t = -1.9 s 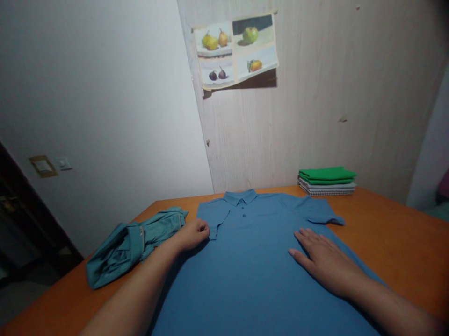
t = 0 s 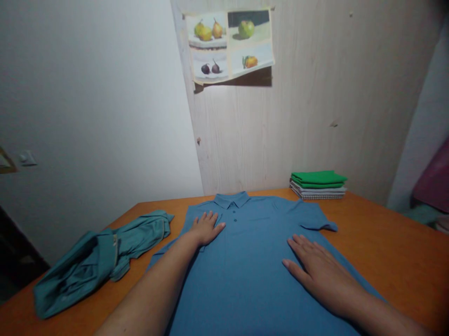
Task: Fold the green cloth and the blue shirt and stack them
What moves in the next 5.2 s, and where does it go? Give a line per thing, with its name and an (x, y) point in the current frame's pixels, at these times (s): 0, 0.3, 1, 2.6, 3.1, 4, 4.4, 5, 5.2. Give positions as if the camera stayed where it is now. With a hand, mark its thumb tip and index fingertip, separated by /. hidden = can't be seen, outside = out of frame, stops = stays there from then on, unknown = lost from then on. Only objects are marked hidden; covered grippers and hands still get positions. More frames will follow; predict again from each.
left hand: (225, 225)/(218, 215) (208, 211)/(206, 210) (209, 214)/(200, 209) (224, 236)/(213, 223) stops

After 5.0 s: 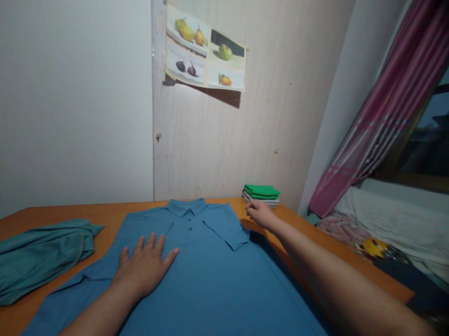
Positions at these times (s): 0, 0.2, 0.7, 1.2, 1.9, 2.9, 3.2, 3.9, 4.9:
right hand: (248, 211)/(246, 213) (254, 229)/(250, 225) (262, 230)/(259, 231) (245, 233)/(246, 235) (229, 218)/(230, 216) (225, 213)/(229, 207) (223, 212)/(228, 208) (206, 230)/(210, 218) unknown

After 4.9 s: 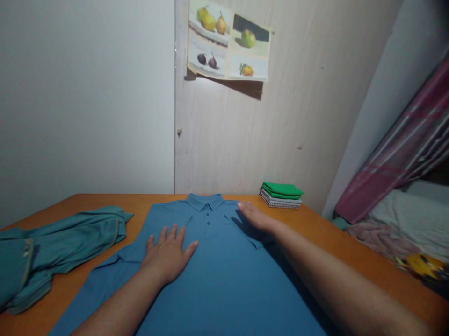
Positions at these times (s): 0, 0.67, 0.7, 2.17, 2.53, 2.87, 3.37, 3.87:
blue polo shirt: (214, 271) (218, 274) (219, 274) (216, 286) (215, 288) (210, 289) (212, 297) outside
left hand: (196, 243)/(183, 229) (195, 243)/(183, 228) (195, 243)/(183, 228) (199, 242)/(184, 227) (179, 242)/(164, 226) (166, 259)/(148, 241) (142, 278)/(138, 256) outside

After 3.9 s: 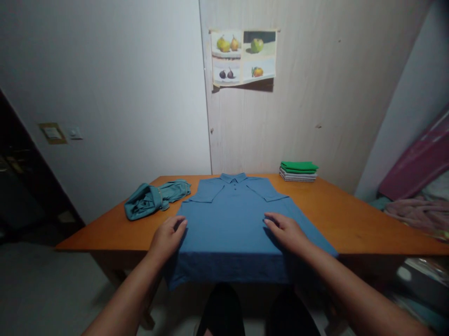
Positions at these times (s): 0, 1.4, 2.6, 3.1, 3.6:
blue polo shirt: (235, 224) (238, 223) (238, 223) (235, 215) (235, 202)
left hand: (186, 223)/(186, 220) (181, 276)/(180, 273) (153, 254)/(154, 227) (166, 205)/(166, 202) (180, 178)/(179, 179)
right hand: (266, 222)/(262, 215) (319, 274)/(315, 266) (344, 233)/(336, 215) (308, 195)/(308, 193) (290, 174)/(291, 175)

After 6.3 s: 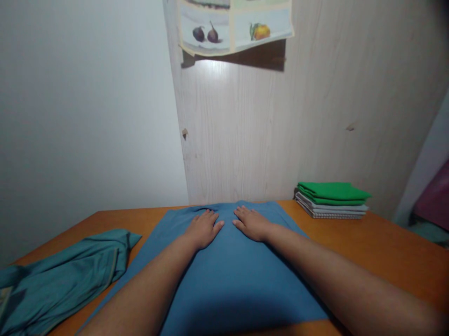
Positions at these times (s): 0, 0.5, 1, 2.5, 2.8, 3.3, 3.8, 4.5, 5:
left hand: (223, 224)/(220, 216) (219, 209)/(214, 211) (219, 212)/(214, 209) (225, 219)/(222, 221) (227, 219)/(224, 220) (224, 216)/(219, 213) (225, 217)/(214, 208) (217, 217)/(204, 208) (176, 240)/(173, 235)
right hand: (232, 221)/(233, 211) (234, 220)/(238, 206) (232, 221)/(236, 211) (235, 223)/(231, 219) (234, 222)/(231, 219) (230, 226)/(235, 211) (232, 222)/(239, 209) (235, 222)/(241, 209) (275, 230)/(274, 219)

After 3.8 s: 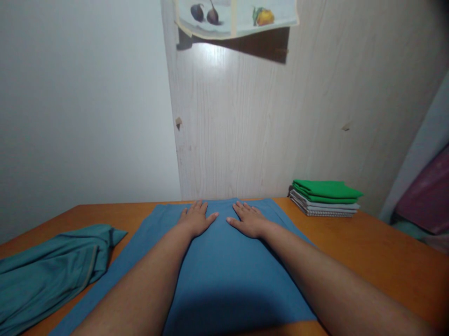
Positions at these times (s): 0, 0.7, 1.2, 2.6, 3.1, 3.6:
blue polo shirt: (228, 259) (227, 254) (221, 254) outside outside outside
left hand: (218, 213)/(207, 204) (210, 213)/(197, 204) (165, 237)/(162, 231) unknown
right hand: (226, 219)/(233, 205) (229, 219)/(235, 205) (270, 227)/(268, 216) outside outside outside

